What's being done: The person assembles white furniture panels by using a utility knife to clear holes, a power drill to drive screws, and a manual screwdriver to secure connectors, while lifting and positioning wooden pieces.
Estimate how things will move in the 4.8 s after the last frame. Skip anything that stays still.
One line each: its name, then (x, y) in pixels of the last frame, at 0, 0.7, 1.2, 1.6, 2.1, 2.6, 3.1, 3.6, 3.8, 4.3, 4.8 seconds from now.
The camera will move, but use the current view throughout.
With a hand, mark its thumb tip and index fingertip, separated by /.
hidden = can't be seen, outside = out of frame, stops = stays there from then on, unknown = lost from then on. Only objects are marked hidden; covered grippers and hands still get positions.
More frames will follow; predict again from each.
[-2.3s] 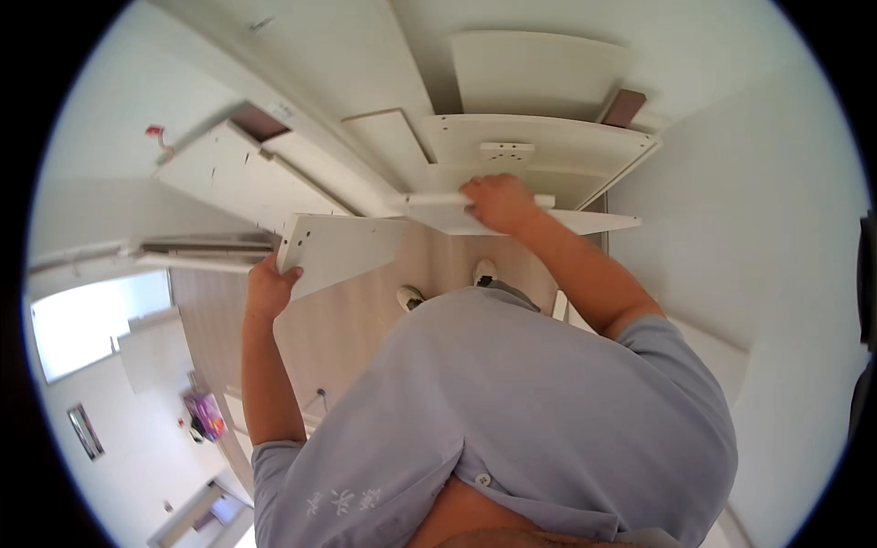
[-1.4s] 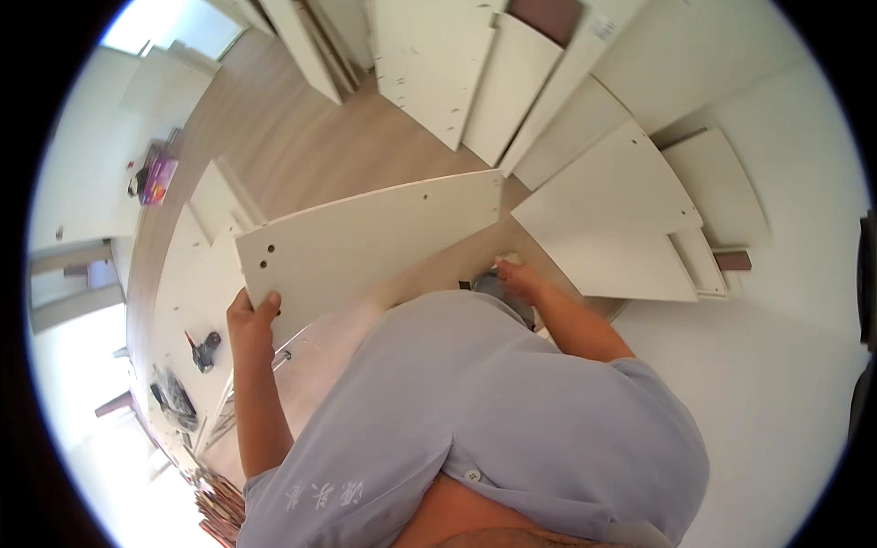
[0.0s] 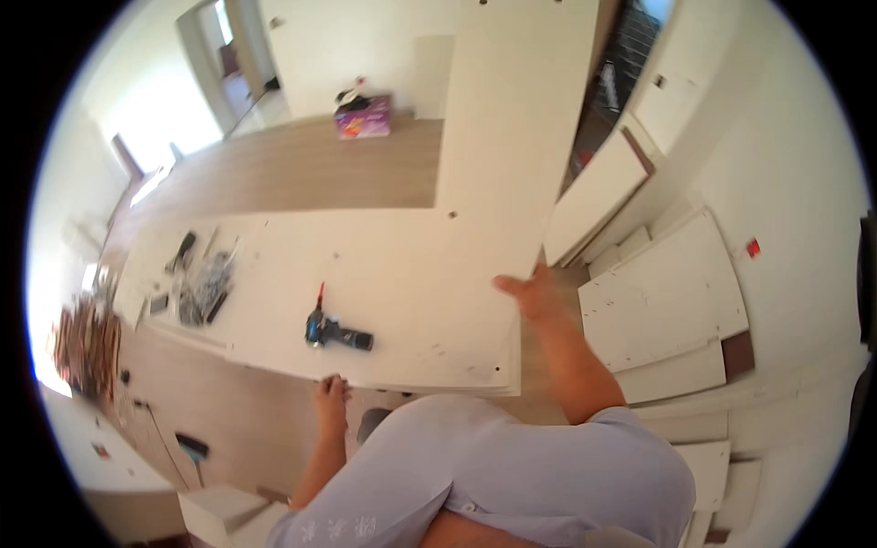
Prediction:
narrow white panel with drilled holes: (514, 130) (314, 231) (318, 236) (322, 238) (328, 244) (341, 240) stops
left hand: (336, 379)/(339, 377) (287, 336)/(294, 347) (288, 336)/(294, 349) (289, 338)/(294, 351) (287, 339)/(291, 352) (284, 340)/(289, 353) (287, 361)/(287, 364) (294, 360)/(293, 360) (267, 356)/(269, 356) (173, 296)/(174, 296) (189, 293)/(189, 292)
right hand: (499, 281)/(503, 267) (357, 237)/(360, 221) (354, 234)/(355, 217) (359, 231)/(358, 215) (365, 237)/(362, 220) (370, 235)/(366, 215) (424, 383)/(428, 365) (270, 390)/(277, 384) (125, 368)/(126, 341) (68, 290)/(71, 276) (62, 285)/(66, 271)

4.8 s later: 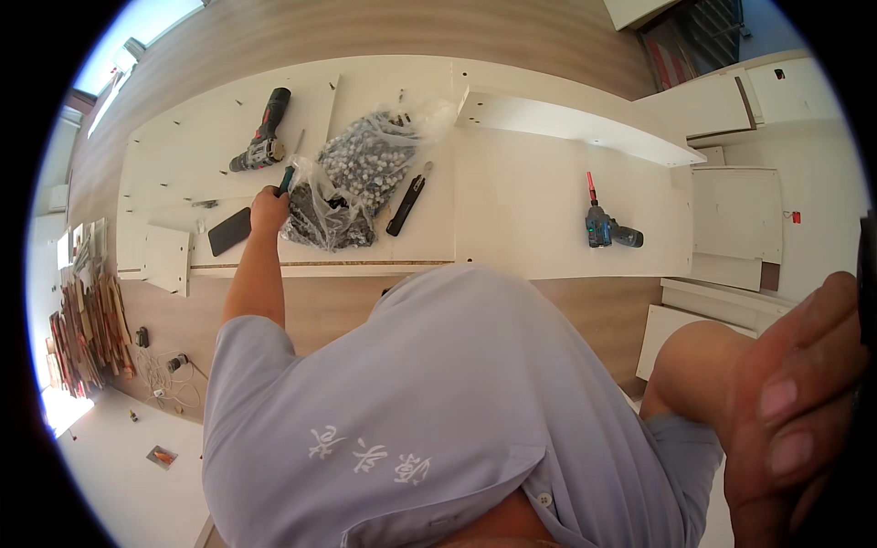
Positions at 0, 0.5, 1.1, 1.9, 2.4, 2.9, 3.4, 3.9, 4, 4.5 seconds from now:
teal-handled screwdriver: (289, 173) (265, 171) (285, 162) (326, 148) (327, 151) (341, 148) (348, 149) (353, 152) (366, 149) (386, 150)
left hand: (285, 193)/(278, 192) (270, 200)/(271, 190) (290, 193)/(293, 178) (326, 184)/(329, 170) (327, 186)/(332, 171) (337, 187)/(342, 172) (344, 187)/(351, 171) (355, 191)/(363, 174) (363, 191)/(370, 174) (381, 195)/(386, 176)
right hand: (761, 540)/(770, 530) (750, 544)/(757, 542) (759, 523)/(766, 521) (748, 537)/(756, 540) (745, 543)/outside (734, 545)/outside outside outside (741, 547)/outside (732, 545)/outside

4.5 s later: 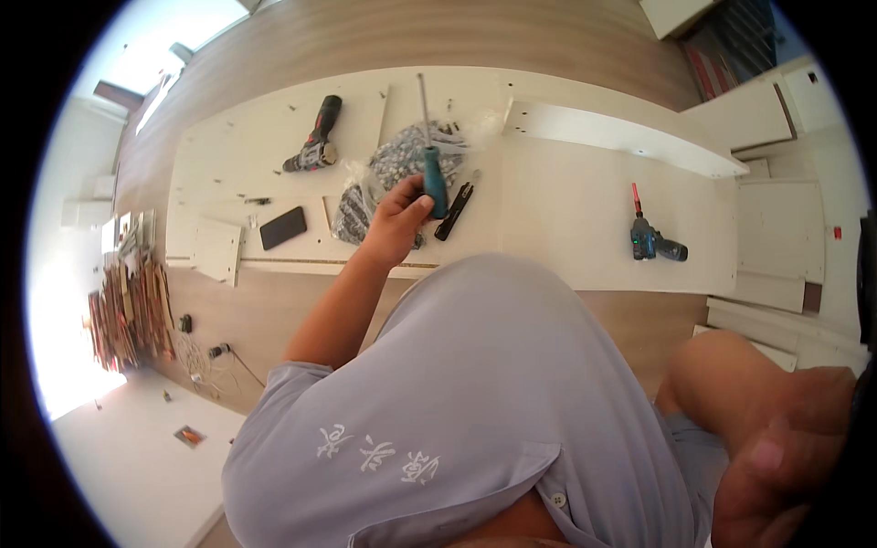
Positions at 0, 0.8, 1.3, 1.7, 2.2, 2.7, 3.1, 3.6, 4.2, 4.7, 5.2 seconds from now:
teal-handled screwdriver: (432, 156) (559, 217) (573, 257) (566, 252) (541, 241) (527, 232) (540, 223) (527, 184) (519, 179) (516, 176) (568, 224)
handful of small metal connectors: hidden hidden hidden (383, 213) (381, 211) (469, 193) (501, 182) hidden hidden hidden (515, 186)
left hand: (427, 199)/(433, 182) (436, 207)/(434, 204) (387, 222)/(390, 211) (381, 212)/(383, 206) (382, 197)/(394, 201) (470, 182)/(485, 187) (507, 171)/(516, 176) (503, 144)/(504, 149) (514, 108)/(505, 102) (510, 105)/(502, 96) (512, 168)/(519, 175)

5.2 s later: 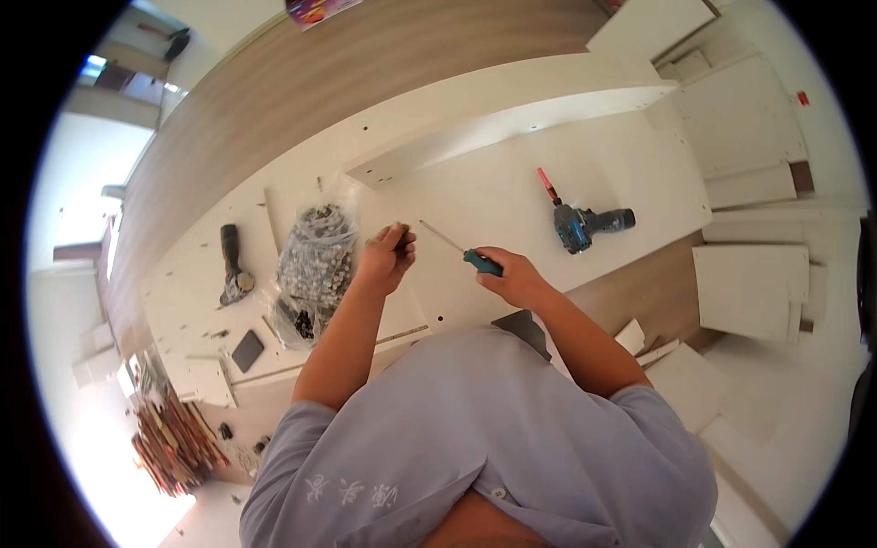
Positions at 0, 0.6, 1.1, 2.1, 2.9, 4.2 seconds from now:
teal-handled screwdriver: (471, 256) (543, 215) (573, 201) (546, 176) (546, 168) (557, 291)
handful of small metal connectors: (404, 240) (475, 200) (511, 185) hidden hidden (497, 270)
left hand: (394, 223)/(404, 227) (475, 186)/(477, 191) (508, 167)/(515, 177) (501, 114)/(499, 115) (476, 92)/(457, 113) (494, 252)/(505, 259)
right hand: (481, 276)/(477, 254) (560, 234)/(547, 211) (589, 218)/(576, 196) (552, 185)/(549, 186) (548, 164)/(546, 181) (562, 293)/(565, 294)

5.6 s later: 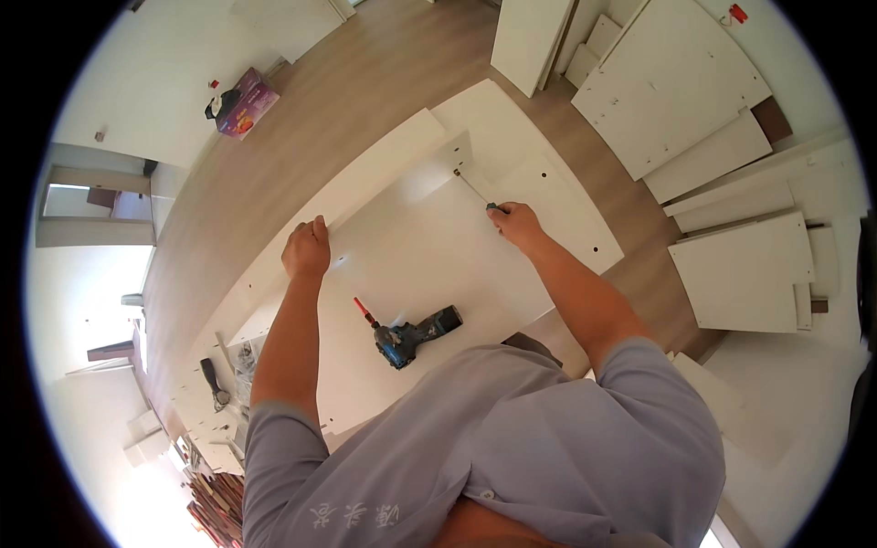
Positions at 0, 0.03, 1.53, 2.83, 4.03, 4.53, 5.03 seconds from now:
teal-handled screwdriver: (492, 207) (493, 206) (492, 203) (404, 373) (253, 405) (258, 420) (258, 420)
blue cordless drill with red bit: (407, 341) (407, 341) (407, 341) (407, 341) (426, 321) (361, 354) (261, 411)
left hand: (320, 222)/(319, 237) (320, 222)/(320, 237) (325, 222)/(325, 237) (263, 417)/(260, 411) (274, 417)/(260, 403) (287, 444)/(273, 436) (325, 464)/(316, 457)
right hand: (490, 216)/(493, 224) (489, 215)/(493, 223) (489, 201)/(501, 210) (392, 357)/(404, 361) (443, 318)/(431, 296) (381, 365)/(365, 343) (265, 395)/(254, 392)

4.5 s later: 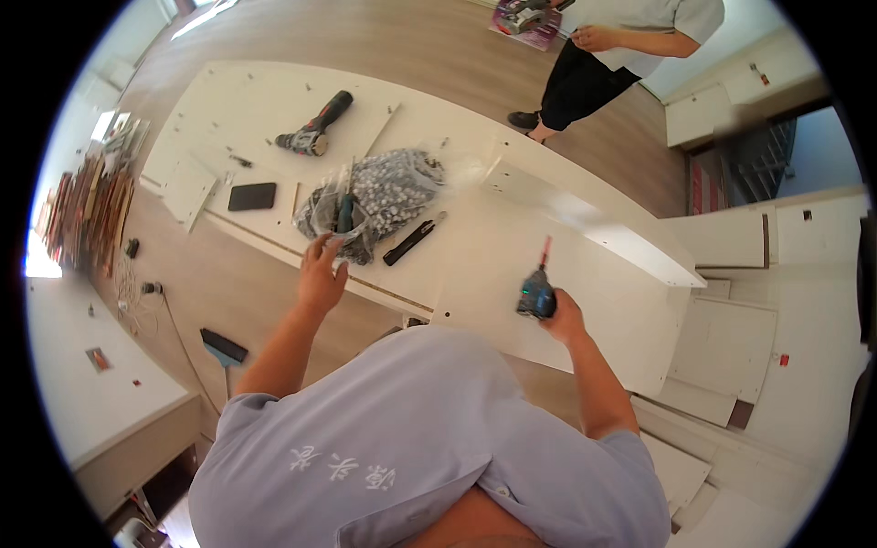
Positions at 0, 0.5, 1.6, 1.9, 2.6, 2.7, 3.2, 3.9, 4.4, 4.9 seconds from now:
narrow white panel with drilled holes: (603, 230) (603, 230) (603, 230) (603, 230) (610, 229) (613, 231) (612, 240) (612, 257) (606, 250) (592, 289)
wide white panel with corner holes: (569, 274) (569, 274) (569, 274) (569, 274) (571, 283) (575, 284) (574, 294) (576, 309) (573, 300) (555, 334)
blue cordless drill with red bit: (539, 296) (363, 207) (382, 194) stops
left hand: (343, 266)/(342, 241) (363, 330)/(364, 315) (477, 183)/(467, 174) (467, 185)/(452, 169) (409, 301)/(386, 281) (417, 298)/(391, 287) (414, 290)/(392, 279) (417, 305)/(402, 315) (423, 291)/(405, 308) (413, 326)/(393, 323)
right hand: (541, 318)/(548, 293) (403, 206)/(388, 187) (516, 431)/(518, 425) (564, 422)/(563, 420) (645, 368)/(657, 370) (648, 372)/(658, 372) (640, 387)/(643, 391) (632, 406)/(620, 412) (604, 394)/(595, 391) (586, 424)/(576, 421)

